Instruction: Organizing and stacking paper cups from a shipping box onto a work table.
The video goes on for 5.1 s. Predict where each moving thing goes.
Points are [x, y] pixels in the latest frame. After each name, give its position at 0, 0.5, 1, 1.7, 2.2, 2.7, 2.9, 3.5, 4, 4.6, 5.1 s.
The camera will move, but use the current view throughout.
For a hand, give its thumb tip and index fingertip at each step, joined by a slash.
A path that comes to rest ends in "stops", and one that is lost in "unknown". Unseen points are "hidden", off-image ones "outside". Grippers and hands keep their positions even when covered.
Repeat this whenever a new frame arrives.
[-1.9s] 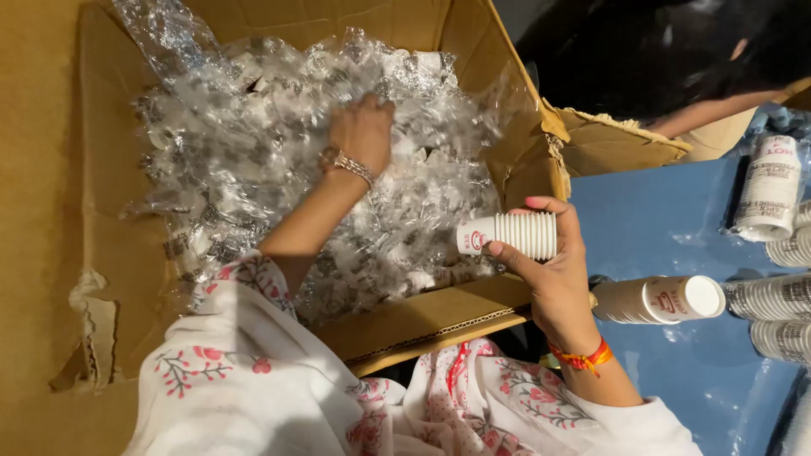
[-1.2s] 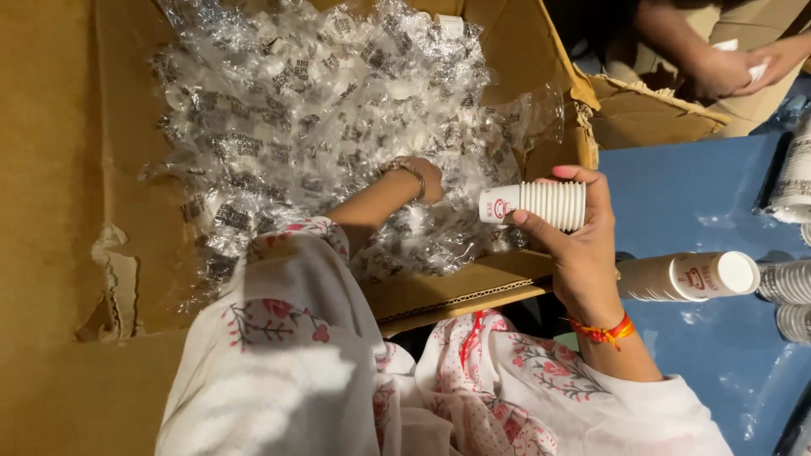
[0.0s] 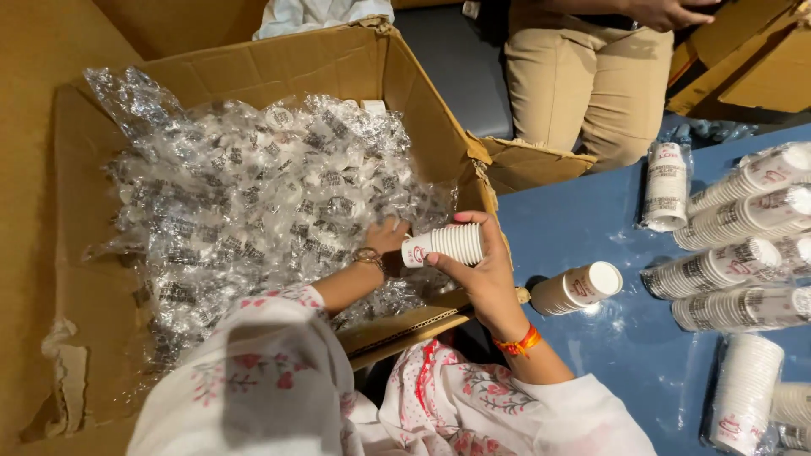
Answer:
stack of white paper cups: [444, 246] [454, 234] [463, 235] [435, 253] [464, 242] [445, 247] [445, 241] [453, 235] [433, 249] [422, 242] [452, 222]
handful of white paper cups: hidden [376, 235] [390, 281] [371, 239] [366, 237] [374, 254] [372, 246] [379, 233] [387, 257] hidden hidden
left hand: [415, 266]/[410, 245] [379, 250]/[373, 213] [386, 289]/[391, 266] [371, 238]/[376, 223] [366, 236]/[368, 223] [389, 238]/[398, 234] [381, 228]/[389, 221] [378, 211]/[386, 210] [408, 283]/[385, 205] [378, 177]/[409, 172] [405, 253]/[421, 232]
right hand: [431, 259]/[456, 220] [445, 244]/[468, 207] [457, 245]/[487, 205] [422, 272]/[443, 233] [454, 247]/[485, 214] [427, 258]/[459, 223] [427, 254]/[459, 221] [438, 250]/[470, 216] [422, 267]/[442, 231] [422, 279]/[427, 219] [442, 251]/[451, 205]

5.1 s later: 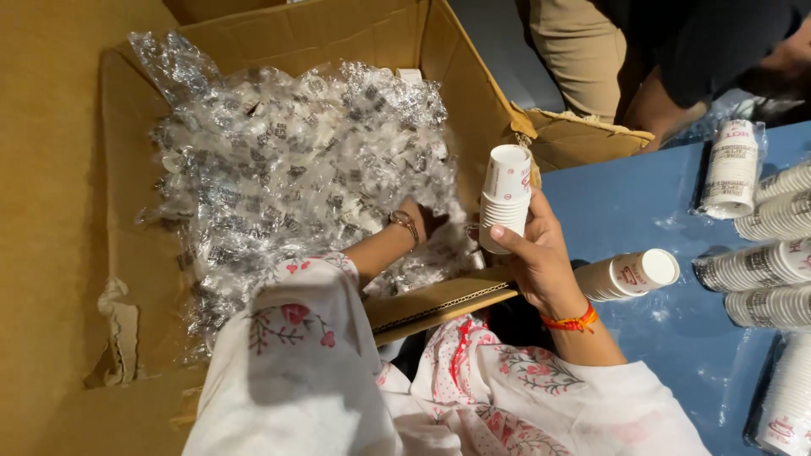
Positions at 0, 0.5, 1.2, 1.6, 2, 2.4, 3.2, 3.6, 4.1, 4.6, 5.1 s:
stack of white paper cups: [506, 199] [514, 198] [520, 200] [468, 213] [458, 216] [475, 201] [468, 204] [467, 201] [465, 199] stops
white paper cup with red print: hidden hidden hidden [436, 141] [424, 149] [463, 171] hidden hidden hidden hidden hidden
left hand: [441, 234]/[458, 212] [466, 206]/[462, 196] [444, 213]/[440, 202] [430, 119]/[439, 126] [409, 128]/[423, 140] [483, 187]/[474, 146] [471, 197]/[465, 153] [467, 196]/[462, 153] stops
right hand: [494, 229]/[504, 181] [500, 225]/[512, 185] [506, 230]/[521, 185] [462, 254]/[468, 206] [451, 256]/[452, 205] [467, 236]/[470, 192] [458, 236]/[467, 186] [455, 236]/[461, 193] [454, 234]/[459, 191] [451, 235]/[456, 189] [452, 236]/[453, 197]

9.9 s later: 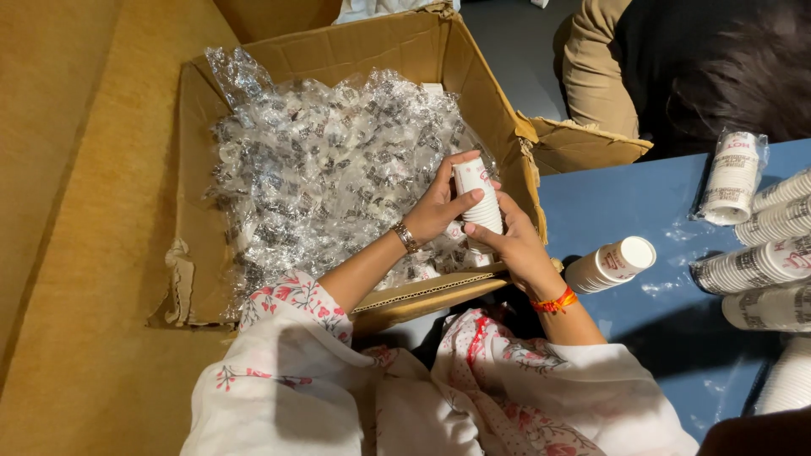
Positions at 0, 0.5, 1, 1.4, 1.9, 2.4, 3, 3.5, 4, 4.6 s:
right hand: [468, 228]/[471, 194] [468, 228]/[472, 194] [470, 229]/[473, 195] [469, 227]/[475, 194] [468, 225]/[471, 191] [468, 226]/[473, 190] [470, 230]/[476, 185] [471, 228]/[479, 184] stops

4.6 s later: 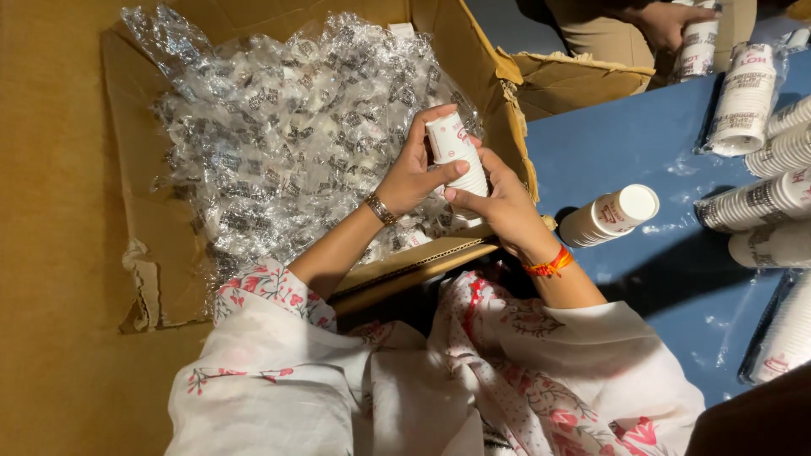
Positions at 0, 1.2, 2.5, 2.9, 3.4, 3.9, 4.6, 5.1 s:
left hand: [465, 168]/[454, 108] [462, 171]/[453, 115] [397, 111]/[424, 93] [449, 166]/[460, 130] [416, 120]/[455, 117] [406, 117]/[442, 101] [415, 123]/[413, 100] [426, 145]/[409, 124]
right hand: [447, 195]/[454, 143] [446, 199]/[451, 149] [444, 201]/[448, 165] [439, 212]/[442, 169] [440, 202]/[441, 161] [442, 202]/[445, 163] [435, 195]/[438, 159] [446, 195]/[449, 159]

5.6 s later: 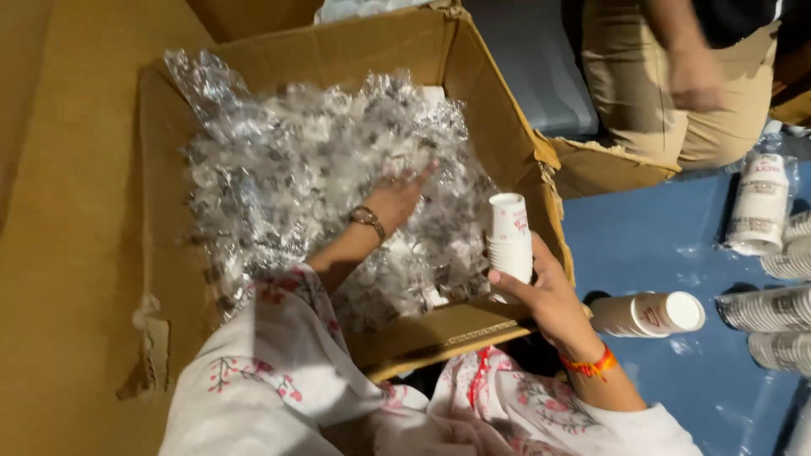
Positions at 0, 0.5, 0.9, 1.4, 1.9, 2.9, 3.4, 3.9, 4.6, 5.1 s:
stack of white paper cups: [509, 241] [509, 243] [510, 219] [493, 219] [506, 257] [676, 330] stops
heap of clear plastic wrappers: [329, 190] [325, 196] [333, 201] [320, 204] [320, 204] [320, 204] [332, 202] [325, 191] stops
left hand: [404, 199]/[427, 164] [456, 149]/[451, 117] [431, 185]/[427, 181] [430, 145]/[428, 136] [511, 218]/[504, 194] [591, 358]/[595, 314] [438, 316]/[459, 246] [401, 201]/[426, 186] [409, 260]/[429, 232] [490, 262]/[484, 253]
right hand: [491, 276]/[500, 236] [489, 265]/[494, 231] [491, 246]/[504, 209] [477, 243]/[484, 209] [490, 299]/[502, 244] [664, 414]/[735, 441] [485, 277]/[490, 262] [494, 220]/[499, 198] [487, 258]/[482, 252] [485, 249]/[479, 237]

